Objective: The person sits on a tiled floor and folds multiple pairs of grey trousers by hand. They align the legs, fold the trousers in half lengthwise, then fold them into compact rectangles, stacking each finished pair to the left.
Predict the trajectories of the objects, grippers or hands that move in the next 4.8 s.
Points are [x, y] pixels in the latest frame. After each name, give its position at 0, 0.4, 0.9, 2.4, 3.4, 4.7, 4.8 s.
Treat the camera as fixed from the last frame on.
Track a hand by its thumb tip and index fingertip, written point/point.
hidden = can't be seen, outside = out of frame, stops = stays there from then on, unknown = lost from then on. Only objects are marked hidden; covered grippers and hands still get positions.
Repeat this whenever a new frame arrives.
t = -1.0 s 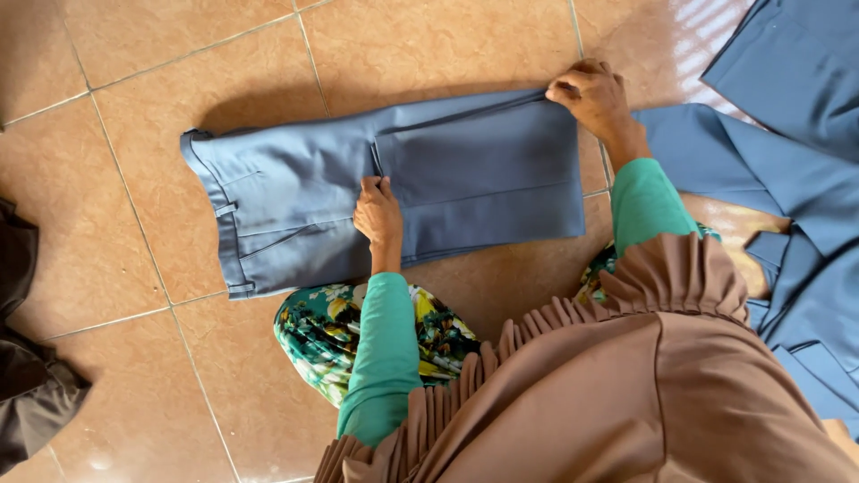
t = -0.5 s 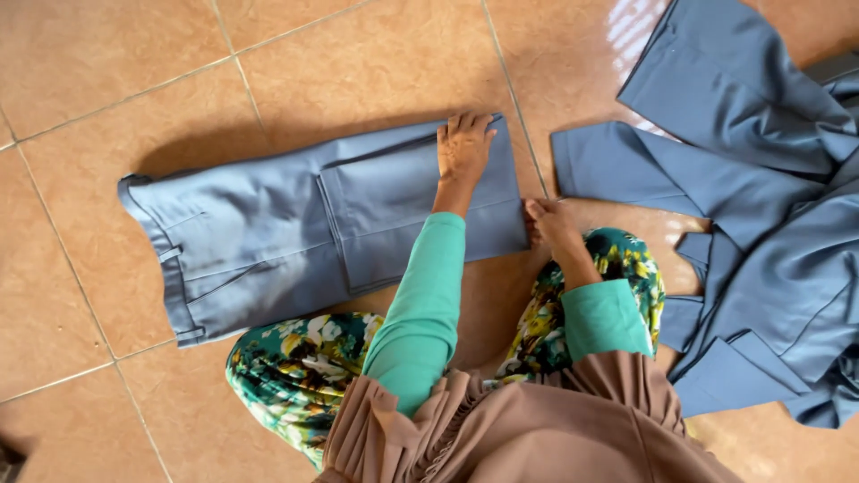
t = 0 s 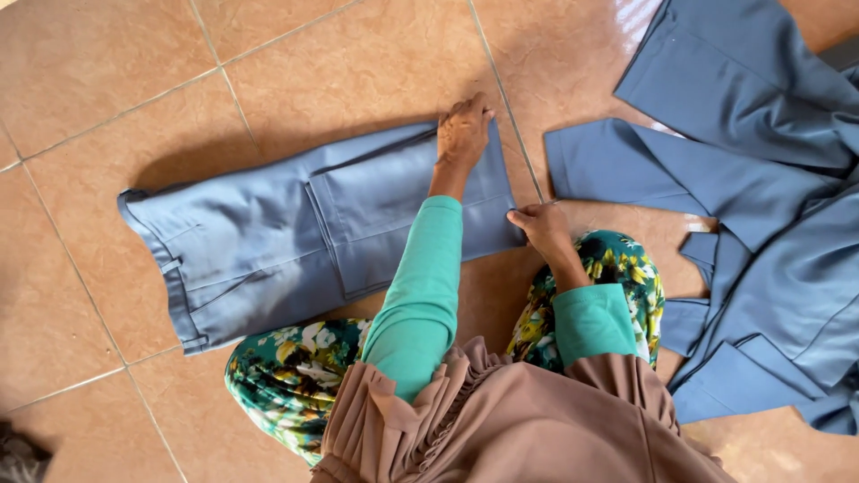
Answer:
blue-grey trousers: [326, 231] [332, 227] [341, 229] [393, 219] [374, 226] [391, 235] [388, 239]
left hand: [493, 112]/[485, 111] [462, 142]/[447, 120] [387, 257]/[356, 236] [328, 250]/[308, 246] [452, 162]/[452, 144] [448, 291]/[446, 276] [443, 284]/[442, 274]
right hand: [511, 213]/[518, 214] [510, 212]/[517, 217] [504, 235]/[506, 201] [485, 288]/[479, 279] [466, 300]/[473, 285] [517, 283]/[501, 264] [506, 290]/[493, 266]

